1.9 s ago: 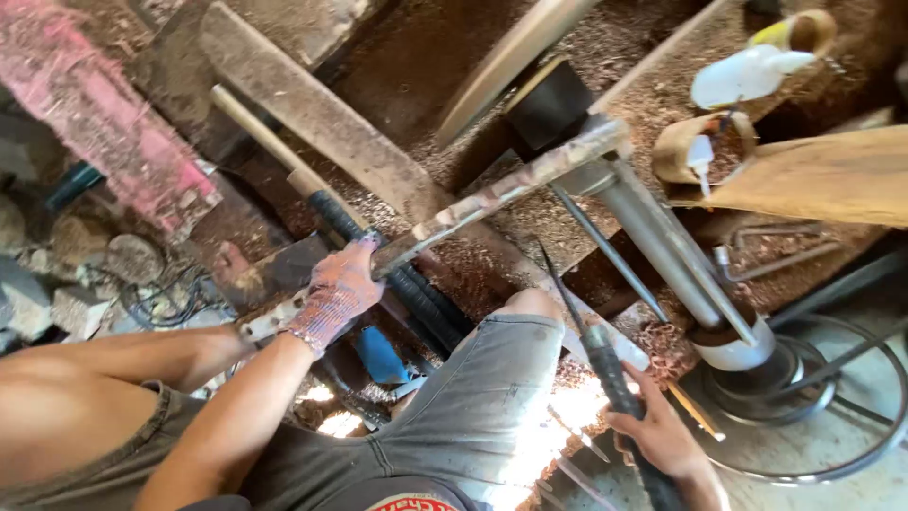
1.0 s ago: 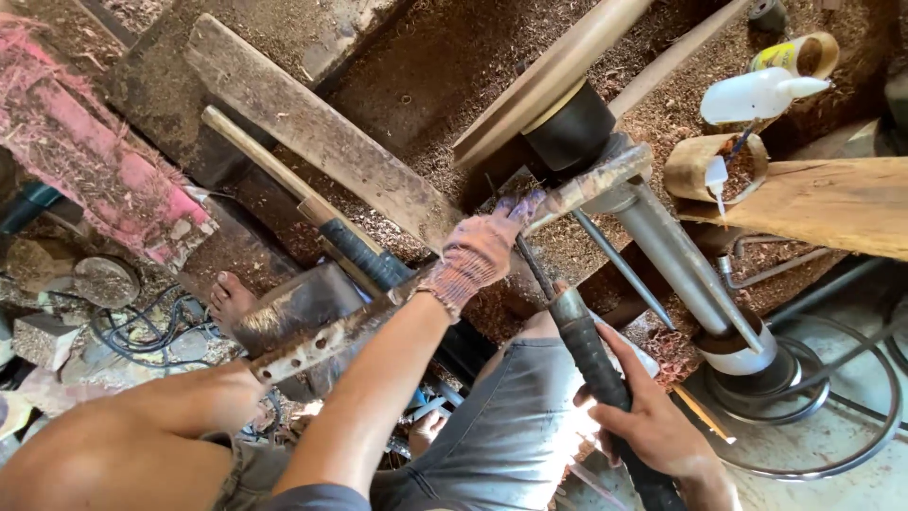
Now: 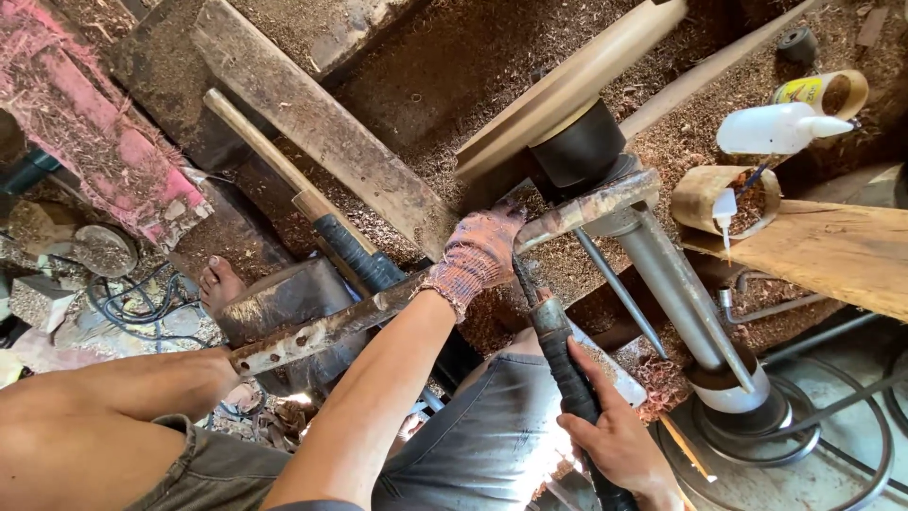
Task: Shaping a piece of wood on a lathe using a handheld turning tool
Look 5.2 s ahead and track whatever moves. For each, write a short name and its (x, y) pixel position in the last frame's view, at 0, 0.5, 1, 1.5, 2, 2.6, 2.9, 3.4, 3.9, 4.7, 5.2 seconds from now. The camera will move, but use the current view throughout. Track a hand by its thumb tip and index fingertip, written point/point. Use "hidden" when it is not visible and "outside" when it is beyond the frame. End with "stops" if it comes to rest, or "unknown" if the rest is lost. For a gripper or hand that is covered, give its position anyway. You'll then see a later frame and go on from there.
turning tool with black wrapped handle: (573, 386) (590, 379) (604, 368) (586, 382) (561, 394) (567, 392) (584, 392) (623, 389) (610, 371) (579, 384) (561, 394)
left hand: (505, 262)/(511, 242) (507, 262)/(510, 245) (501, 252)/(510, 246) (507, 265)/(512, 244) (506, 265)/(518, 236) (515, 261)/(515, 243) (503, 266)/(518, 234) (510, 276)/(529, 236) (517, 257)/(522, 217) (513, 261)/(519, 235) (510, 259)/(518, 239)
right hand: (561, 420)/(567, 343) (582, 415)/(573, 338) (599, 406)/(585, 330) (576, 418)/(578, 338) (544, 418)/(562, 348) (551, 418)/(566, 345) (569, 417)/(578, 339) (626, 439)/(605, 347) (607, 408)/(568, 321) (562, 417)/(540, 353) (539, 420)/(533, 359)

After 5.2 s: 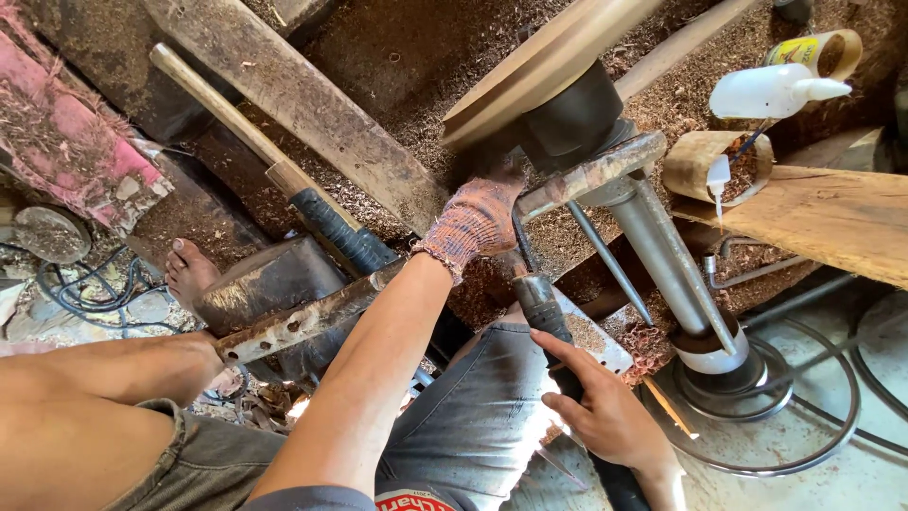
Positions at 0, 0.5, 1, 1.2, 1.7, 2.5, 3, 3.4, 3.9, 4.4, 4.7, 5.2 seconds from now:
turning tool with black wrapped handle: (566, 369) (577, 367) (604, 353) (610, 347) (622, 332) (633, 317) (619, 329) (602, 344) (582, 361) (589, 394) (561, 391) (538, 380)
notched metal tool rest bar: (443, 251) (446, 251) (446, 252) (445, 252) (443, 251) (446, 252) (442, 249) (438, 253) (437, 256) (433, 258) (427, 257) (422, 256)
left hand: (506, 231)/(514, 210) (511, 228)/(515, 212) (521, 235)/(512, 211) (514, 226)/(509, 217) (511, 225)/(510, 212) (505, 226)/(503, 225) (505, 225)/(504, 215) (503, 228)/(507, 215) (514, 241)/(514, 210) (503, 242)/(507, 228) (484, 231)/(501, 210) (493, 228)/(494, 211)
right hand: (544, 397)/(535, 335) (559, 398)/(542, 334) (592, 391)/(560, 326) (604, 388)/(566, 325) (628, 374)/(577, 320) (640, 361)/(590, 311) (622, 377)/(578, 320) (594, 385)/(567, 328) (572, 396)/(549, 331) (609, 430)/(598, 374) (571, 457)/(568, 382) (522, 422)/(548, 343)

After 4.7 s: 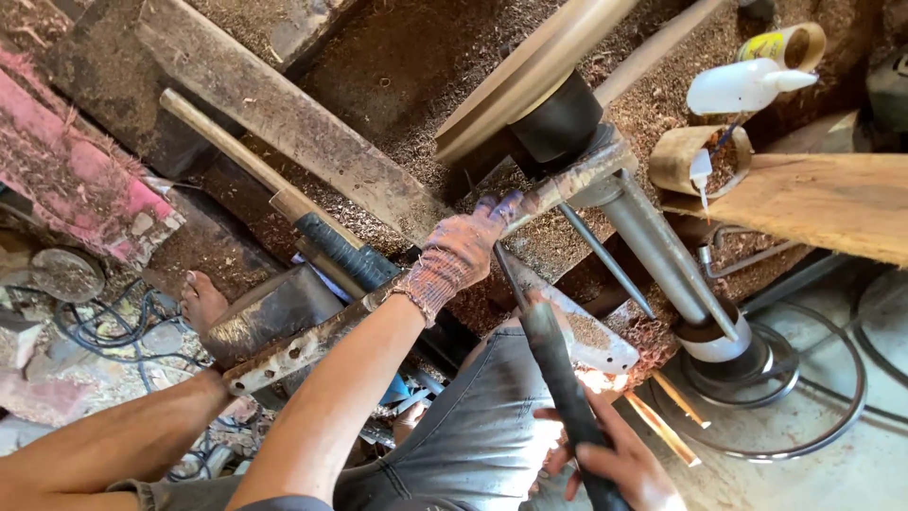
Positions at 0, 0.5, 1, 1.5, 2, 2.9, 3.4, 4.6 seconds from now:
turning tool with black wrapped handle: (566, 390) (544, 381) (552, 381) (565, 372) (575, 367) (549, 383) (560, 380) (589, 367)
right hand: (580, 452)/(572, 382) (531, 422)/(551, 346) (543, 424)/(557, 346) (559, 426)/(566, 339) (572, 423)/(573, 334) (533, 425)/(553, 347) (548, 424)/(561, 343) (590, 417)/(582, 331)

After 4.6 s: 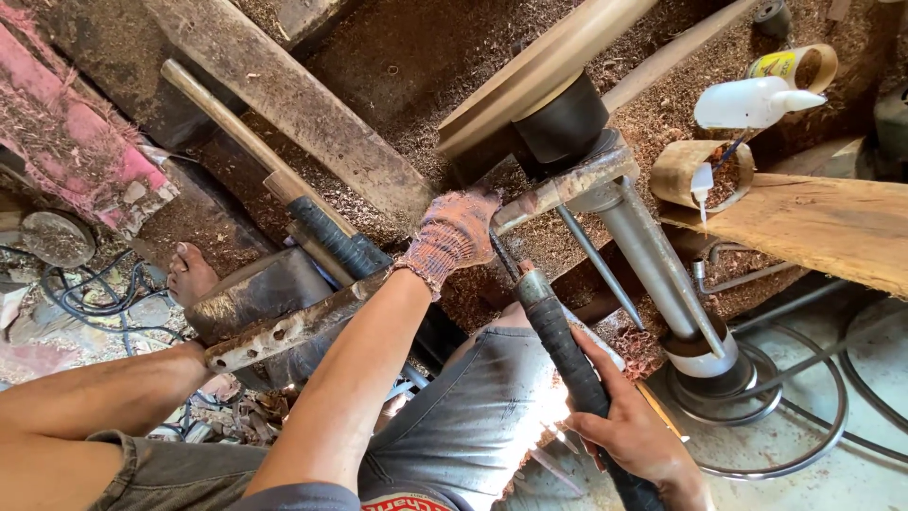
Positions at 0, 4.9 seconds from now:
turning tool with black wrapped handle: (575, 369) outside
notched metal tool rest bar: (423, 264) (353, 149)
left hand: (483, 244)/(486, 230) (301, 102)/(338, 100)
right hand: (572, 419)/(571, 333) outside

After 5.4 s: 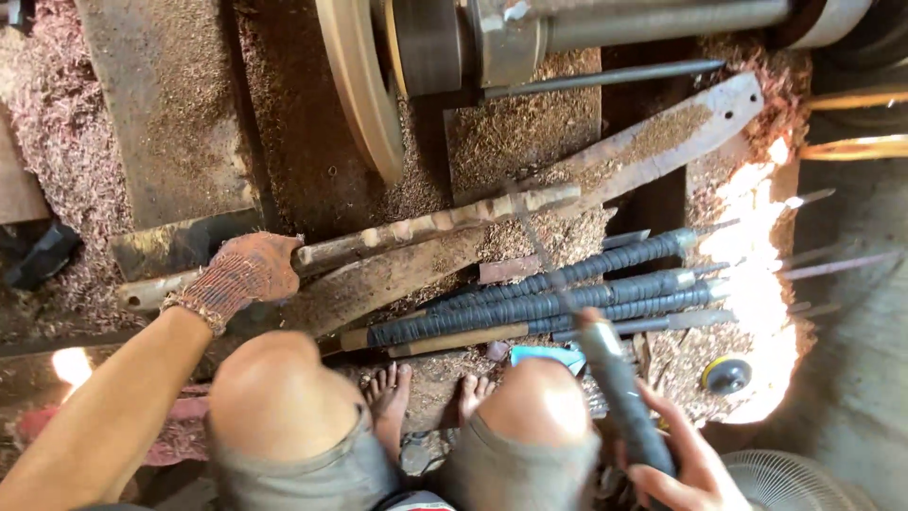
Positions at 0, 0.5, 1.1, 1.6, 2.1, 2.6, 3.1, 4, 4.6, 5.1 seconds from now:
turning tool with black wrapped handle: (624, 402) (610, 352) (555, 329) (550, 314) (554, 306) (559, 299) (567, 295) (566, 295) (559, 299) (564, 293)
notched metal tool rest bar: (352, 246) (336, 253) (309, 260) stops
left hand: (283, 273)/(295, 244) (345, 226)/(351, 227) (440, 228)/(471, 200) (440, 231)/(452, 193) (448, 231)/(452, 204) (443, 229)/(447, 205) (445, 228)/(448, 212) (449, 234)/(451, 202) (452, 235)/(448, 193) (446, 228)/(448, 211)
right hand: (633, 477)/(638, 387) (617, 404)/(609, 335) (560, 374)/(549, 296) (558, 358)/(543, 278) (565, 351)/(545, 272) (571, 346)/(547, 265) (573, 335)/(548, 261) (577, 343)/(551, 263) (569, 347)/(546, 268) (576, 340)/(546, 260)

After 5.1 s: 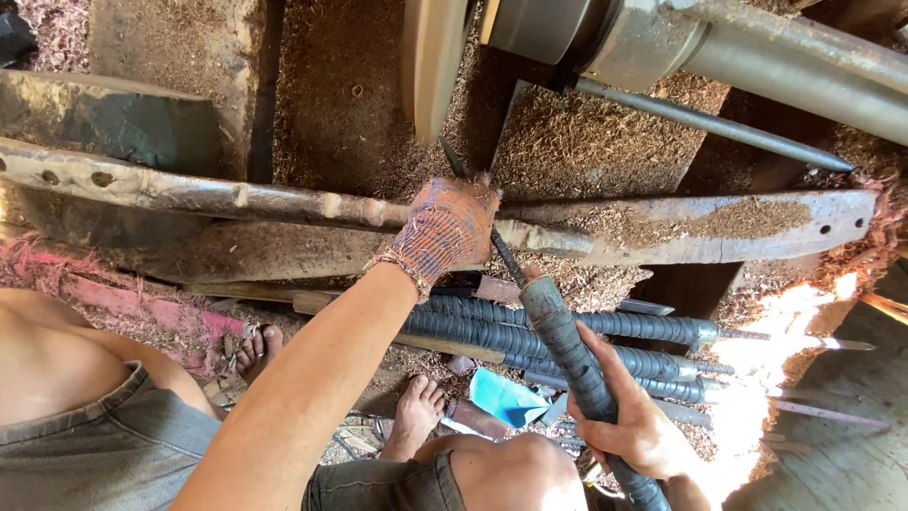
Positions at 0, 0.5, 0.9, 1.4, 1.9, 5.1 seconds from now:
turning tool with black wrapped handle: (582, 372) (620, 403) (596, 465) outside outside outside
notched metal tool rest bar: (291, 203) (281, 201) (281, 202) (448, 285) (439, 298) outside
left hand: (474, 234)/(483, 211) (476, 235)/(502, 200) (495, 237)/(534, 202) (509, 273)/(542, 226) (511, 274)/(526, 225) outside
right hand: (575, 434)/(575, 321) (587, 439)/(583, 332) (586, 505)/(586, 426) outside (656, 360)/(718, 374) (785, 261)/(779, 269)

